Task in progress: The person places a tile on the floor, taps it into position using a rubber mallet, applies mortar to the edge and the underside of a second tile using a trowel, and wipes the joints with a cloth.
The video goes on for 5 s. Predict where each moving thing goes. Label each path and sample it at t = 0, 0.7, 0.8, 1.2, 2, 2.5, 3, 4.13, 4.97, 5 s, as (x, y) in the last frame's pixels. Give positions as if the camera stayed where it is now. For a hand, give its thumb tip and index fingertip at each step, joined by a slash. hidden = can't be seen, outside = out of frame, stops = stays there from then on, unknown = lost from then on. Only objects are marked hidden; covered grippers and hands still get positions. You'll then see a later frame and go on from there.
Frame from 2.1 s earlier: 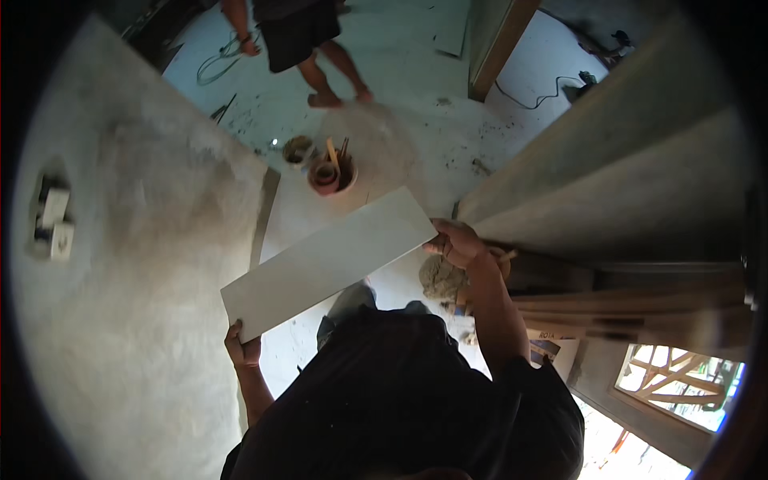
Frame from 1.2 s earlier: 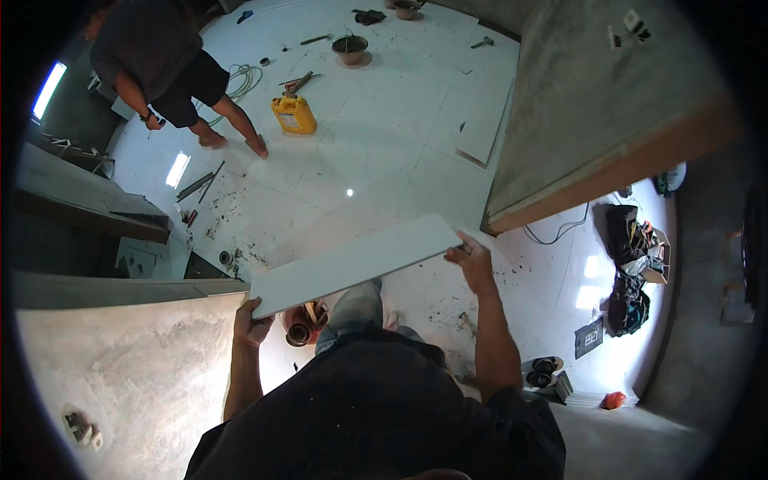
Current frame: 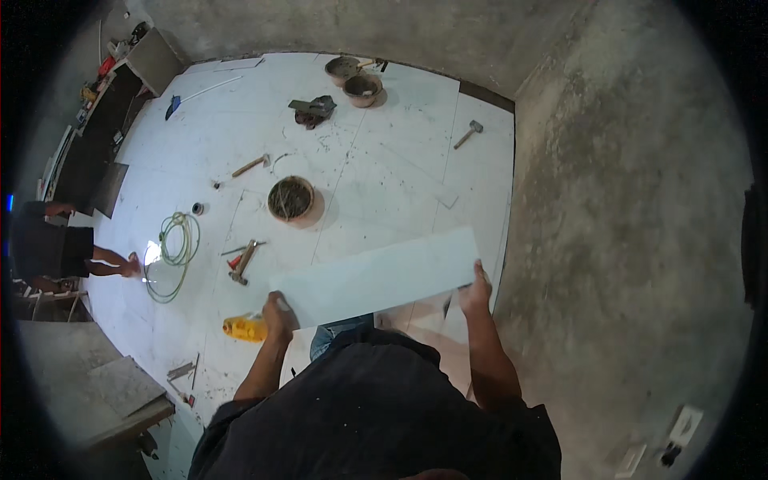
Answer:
narrow white rectangular tile: (377, 277) (440, 103) (451, 97) (462, 69) (478, 88) (486, 87) stops
left hand: (281, 294)/(287, 295) (374, 82)/(375, 90) (396, 75)/(394, 83) (422, 46)/(417, 53) (456, 74)/(451, 75) (464, 76)/(459, 77) (465, 79)/(461, 79) stops
right hand: (480, 264)/(474, 262) (491, 126)/(487, 127) (492, 119)/(488, 121) (491, 90)/(488, 92) (501, 101)/(501, 104) (510, 100)/(509, 103) (512, 102)/(512, 107) (512, 110)/(512, 114) (519, 105)/(520, 107) (518, 105)/(521, 107)

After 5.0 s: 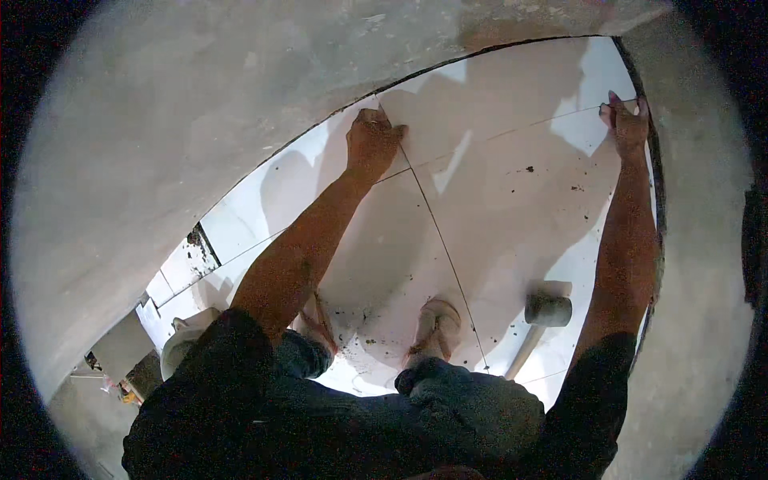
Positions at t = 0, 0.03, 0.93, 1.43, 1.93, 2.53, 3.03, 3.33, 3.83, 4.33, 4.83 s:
rubber mallet with wooden handle: (535, 335) (535, 335) (535, 335) (535, 335) (535, 335) (587, 254) (581, 160) (575, 163) (580, 155) (564, 155) (558, 146)
left hand: (402, 134)/(384, 123) (403, 134)/(385, 124) (401, 142)/(389, 135) (410, 137)/(396, 122) (487, 147)/(507, 112) (500, 148)/(510, 93) (507, 146)/(512, 97) (510, 156)/(504, 120) (470, 157)/(469, 112) (438, 157)/(465, 112) (440, 159)/(464, 111)
right hand: (619, 91)/(617, 87) (616, 92)/(620, 87) (610, 95)/(618, 104) (616, 114)/(628, 110) (530, 343)/(550, 345) (566, 276)/(563, 277) (579, 172)/(573, 171) (575, 186)/(575, 175) (575, 183)/(567, 184) (564, 182)/(559, 187) (557, 180)/(560, 183)

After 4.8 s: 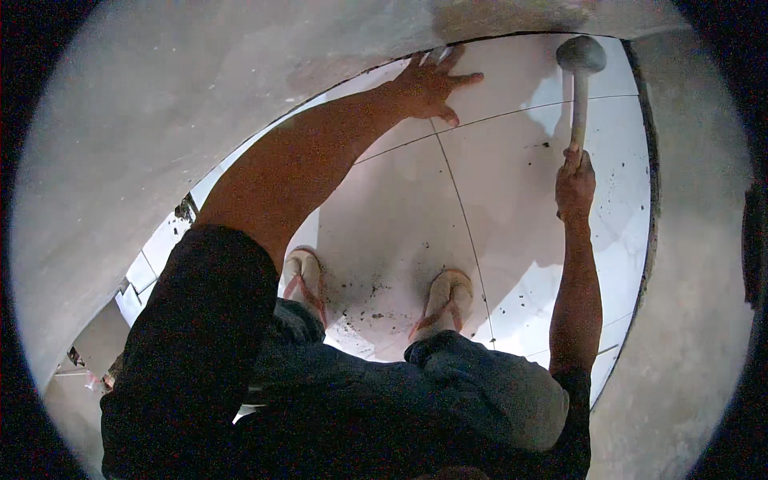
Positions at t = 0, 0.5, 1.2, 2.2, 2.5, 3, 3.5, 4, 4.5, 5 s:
rubber mallet with wooden handle: (580, 118) (560, 114) (549, 123) (609, 102) (622, 103) (616, 98) (616, 102) (601, 100) (601, 108) (590, 107)
right hand: (574, 152)/(574, 156) (554, 152)/(554, 159) (536, 177)/(540, 158) (589, 129)/(588, 131) (606, 119)/(595, 130) (610, 119)/(601, 128) (601, 129)/(592, 140) (581, 133)/(582, 139) (572, 135)/(578, 139) (572, 138)/(572, 144)

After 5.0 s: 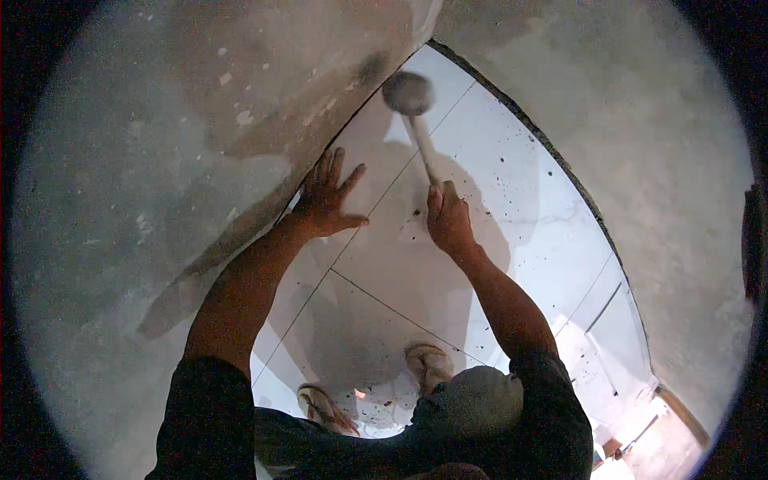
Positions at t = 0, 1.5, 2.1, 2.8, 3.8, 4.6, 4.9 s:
rubber mallet with wooden handle: (426, 150) (418, 160) (413, 167) (423, 192) (407, 194) (411, 204) (415, 200)
right hand: (429, 190)/(437, 191) (427, 204)/(436, 203) (432, 215)/(431, 205) (427, 224)/(431, 219) stops

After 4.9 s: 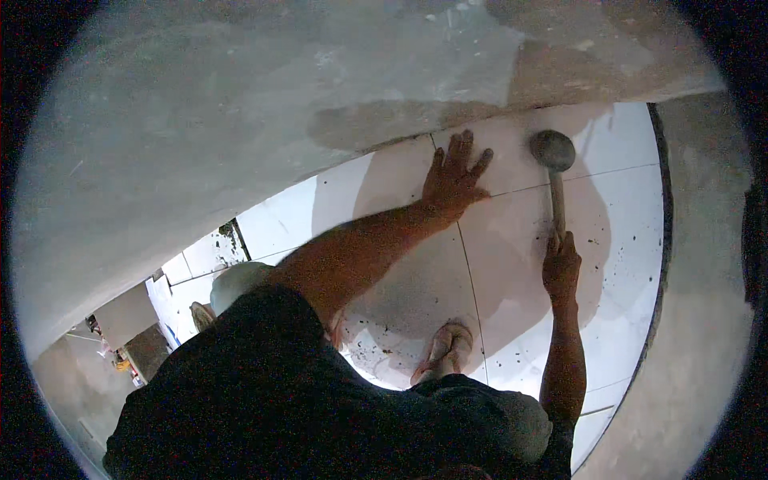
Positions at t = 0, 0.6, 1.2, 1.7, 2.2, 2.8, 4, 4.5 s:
rubber mallet with wooden handle: (558, 205) (554, 203) (563, 207) (556, 201) (574, 184) (597, 177) (631, 164) (623, 166)
left hand: (485, 195)/(490, 148) (462, 195)/(497, 150) unknown
right hand: (552, 234)/(557, 233) (553, 233)/(553, 237) (551, 232)/(552, 236) (545, 224)/(555, 217) (557, 226)/(567, 215) (590, 206)/(591, 208) (630, 174)/(626, 189) (616, 182)/(613, 193)

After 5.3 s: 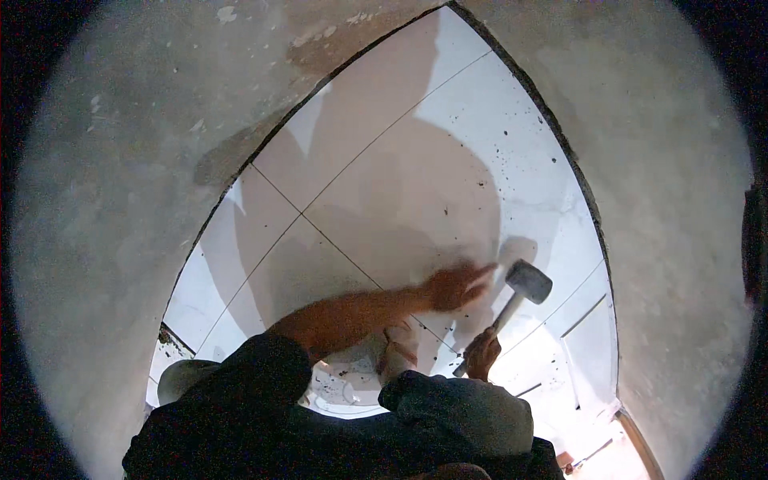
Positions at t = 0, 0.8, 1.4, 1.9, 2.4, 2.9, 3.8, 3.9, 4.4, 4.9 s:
rubber mallet with wooden handle: (505, 313) (283, 328) (318, 343) (317, 336) (319, 338) (321, 341) (321, 341) (321, 341) (373, 274) (365, 169)
left hand: (479, 288)/(484, 258) (303, 318)/(302, 322) (335, 346)/(328, 346) (329, 343)/(321, 342) (323, 375)/(312, 372) (241, 396)/(238, 388) (256, 336)/(252, 323) (271, 281)/(262, 259) (308, 200)/(273, 169) (308, 200)/(274, 167)
right hand: (486, 327)/(477, 339) (507, 137)/(539, 131) (482, 97)/(517, 89) (420, 177)/(441, 148) (328, 146)/(345, 110) (376, 125)/(394, 99) (349, 283)/(355, 263) (343, 340)/(345, 317) (363, 295)/(360, 266) (359, 175)/(362, 150)

